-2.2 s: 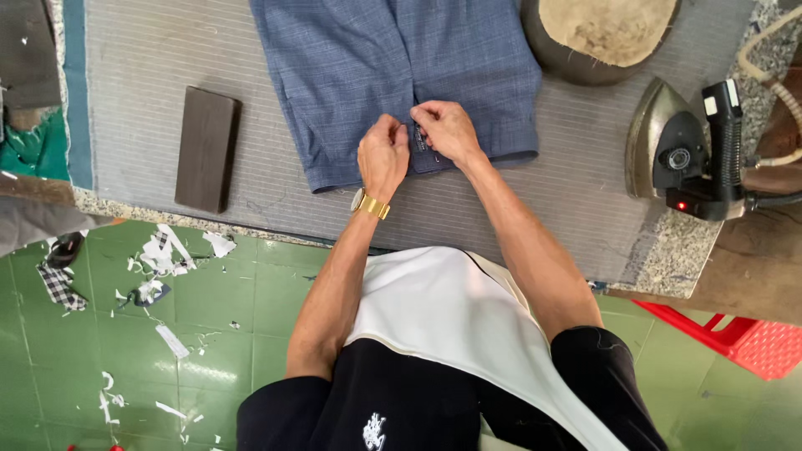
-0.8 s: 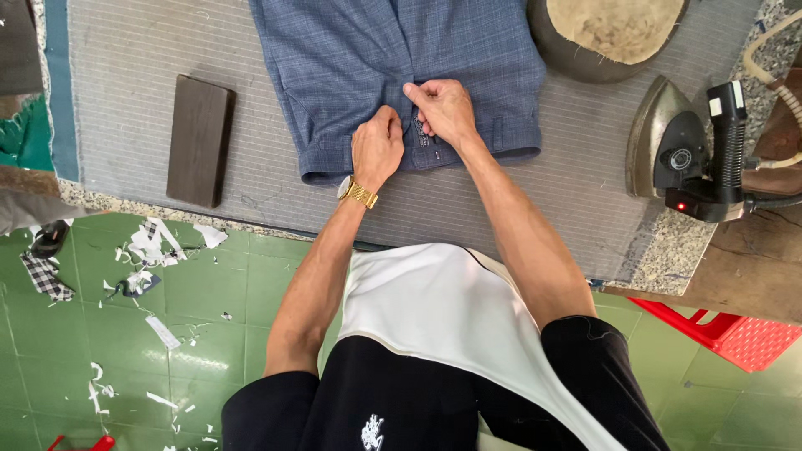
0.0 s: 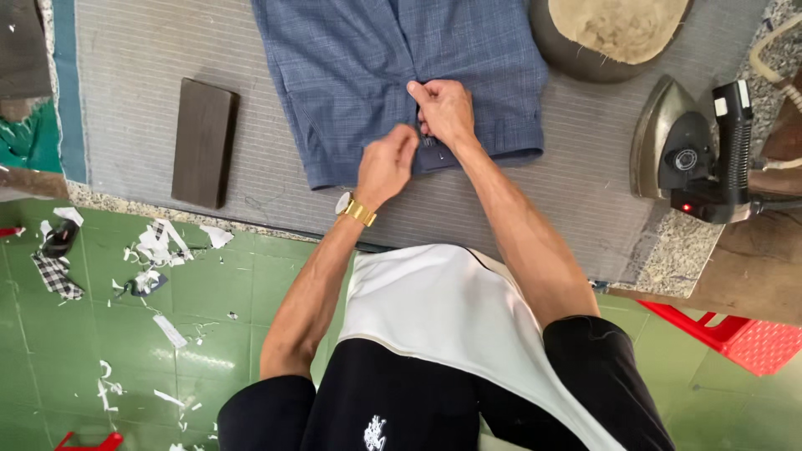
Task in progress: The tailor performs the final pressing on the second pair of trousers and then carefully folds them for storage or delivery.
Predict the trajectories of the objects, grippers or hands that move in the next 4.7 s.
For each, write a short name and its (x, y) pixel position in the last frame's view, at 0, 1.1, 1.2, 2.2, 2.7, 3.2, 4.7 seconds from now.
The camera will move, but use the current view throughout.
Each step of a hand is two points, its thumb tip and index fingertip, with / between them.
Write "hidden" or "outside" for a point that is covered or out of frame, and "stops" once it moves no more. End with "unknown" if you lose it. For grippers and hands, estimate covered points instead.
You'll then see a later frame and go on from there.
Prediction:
blue checked trousers: (405, 75) (407, 86) (407, 85) (410, 91) (410, 91) (409, 89) (407, 81)
left hand: (412, 141)/(415, 141) (398, 136)/(402, 138) (407, 140)/(413, 143) (403, 158)/(400, 159) (401, 154)/(405, 150) (403, 154)/(402, 154) (390, 130)/(397, 129)
right hand: (410, 83)/(421, 110) (409, 104)/(412, 122) (410, 104)/(414, 123) (411, 105)/(417, 125) (412, 108)/(415, 124) (411, 105)/(416, 126) (415, 110)/(413, 107)

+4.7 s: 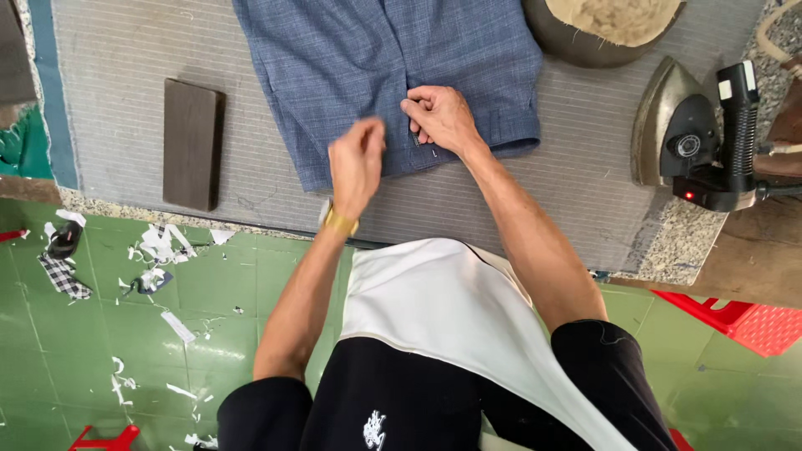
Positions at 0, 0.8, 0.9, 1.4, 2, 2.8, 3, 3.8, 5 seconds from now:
left hand: (378, 127)/(385, 126) (396, 92)/(390, 96) (392, 91)/(386, 94) (382, 98)/(381, 81) (384, 90)/(388, 96) (384, 111)/(386, 112) (421, 153)/(429, 150) (389, 97)/(391, 80) (415, 220)/(418, 230)
right hand: (405, 105)/(403, 101) (405, 105)/(395, 94) (409, 105)/(399, 93) (404, 104)/(400, 96) (404, 86)/(403, 108) (400, 84)/(398, 105) (407, 80)/(418, 110) (401, 103)/(399, 103) (404, 94)/(403, 112)

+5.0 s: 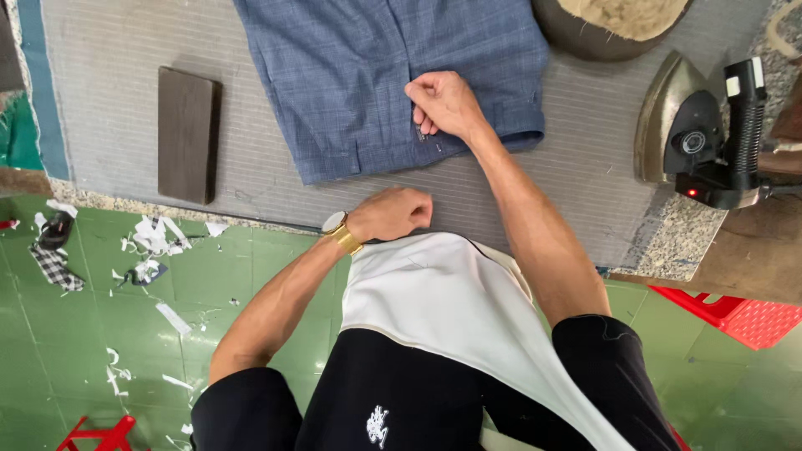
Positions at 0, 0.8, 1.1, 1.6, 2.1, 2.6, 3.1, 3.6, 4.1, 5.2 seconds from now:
left hand: (416, 216)/(419, 227) (321, 41)/(325, 42) (404, 145)/(384, 127) (391, 107)/(389, 101) (401, 93)/(394, 101) (383, 103)/(385, 101) (378, 105)/(375, 113) (403, 137)/(391, 143) (369, 154)/(371, 142) (370, 179)/(369, 157)
right hand: (406, 87)/(406, 106) (405, 90)/(403, 106) (427, 101)/(417, 92) (410, 94)/(406, 96) (409, 86)/(423, 111) (407, 87)/(413, 110) (408, 88)/(411, 109) (407, 88)/(404, 100) (435, 114)/(426, 99) (476, 163)/(473, 140)

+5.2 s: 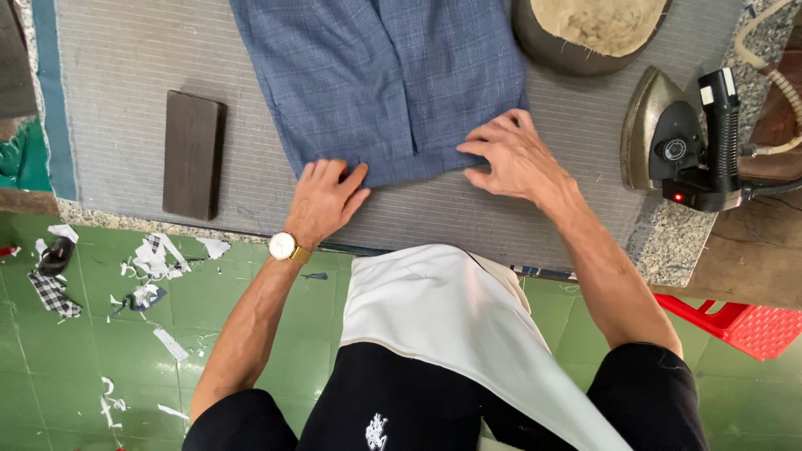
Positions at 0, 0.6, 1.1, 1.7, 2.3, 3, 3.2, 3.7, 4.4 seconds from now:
round padded pressing ham: (590, 23) (590, 23) (590, 23) (590, 23) (590, 23) (590, 20) (599, 51) (514, 254) (429, 175)
left hand: (367, 191)/(366, 171) (369, 102)/(385, 81) (378, 101)/(395, 77) (382, 105)/(395, 75) (410, 157)/(408, 125) (401, 196)/(384, 158) (409, 185)/(418, 152) (409, 142)/(410, 132) (400, 189)/(392, 149)
right hand: (468, 174)/(465, 153) (409, 108)/(403, 90) (405, 101)/(401, 86) (410, 116)/(420, 123) (431, 169)/(424, 144) (615, 10)/(603, 12) (641, 75)/(633, 58) (595, 255)/(580, 256) (442, 211)/(435, 221)

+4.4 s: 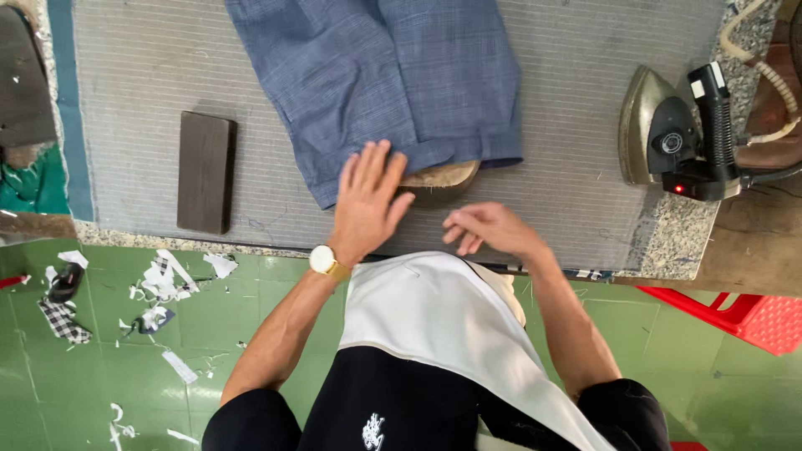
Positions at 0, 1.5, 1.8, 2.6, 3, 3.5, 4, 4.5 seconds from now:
round padded pressing ham: (439, 179) (425, 186) (406, 166) stops
left hand: (411, 194)/(403, 156) (401, 171)/(407, 142) (378, 165)/(352, 119) (358, 104)/(334, 62) (382, 92)/(373, 48) (413, 178)/(403, 144) (422, 186)/(411, 153) (414, 182)/(391, 136)
right hand: (452, 215)/(445, 225) (454, 170)/(472, 143) (476, 186)/(467, 183) (411, 144)/(407, 120) (412, 195)/(400, 180) (421, 123)/(403, 115) (385, 65)/(363, 56) (392, 34)/(381, 1)

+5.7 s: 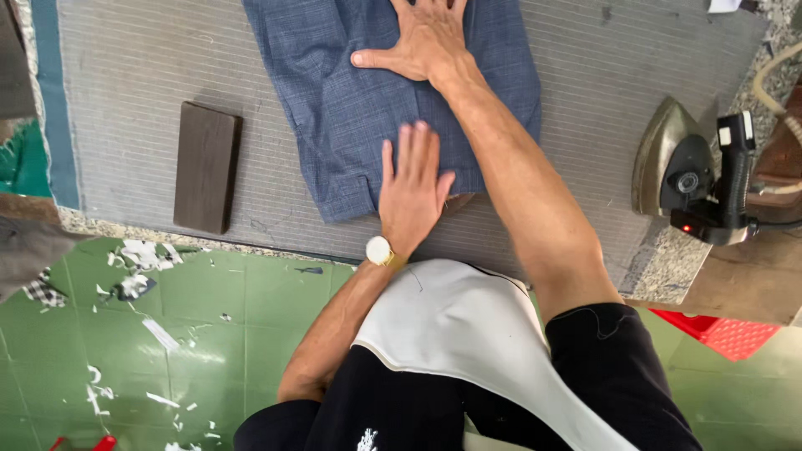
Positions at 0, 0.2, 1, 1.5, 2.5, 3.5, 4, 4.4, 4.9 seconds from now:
blue checked trousers: (401, 100) (398, 97) (404, 106) (418, 107) (437, 126) (407, 115) (406, 122) (404, 124) (392, 110)
steam iron with black handle: (688, 173) (688, 173) (688, 173) (688, 173) (695, 178) (609, 202) (618, 189) (620, 186) (586, 230)
left hand: (452, 170)/(428, 130) (454, 176)/(439, 142) (453, 188)/(438, 146) (428, 184)/(385, 105) (449, 222)/(447, 194) (408, 196)/(368, 128) (397, 162)/(387, 169) (262, 164)/(250, 147) (378, 207)/(326, 133)

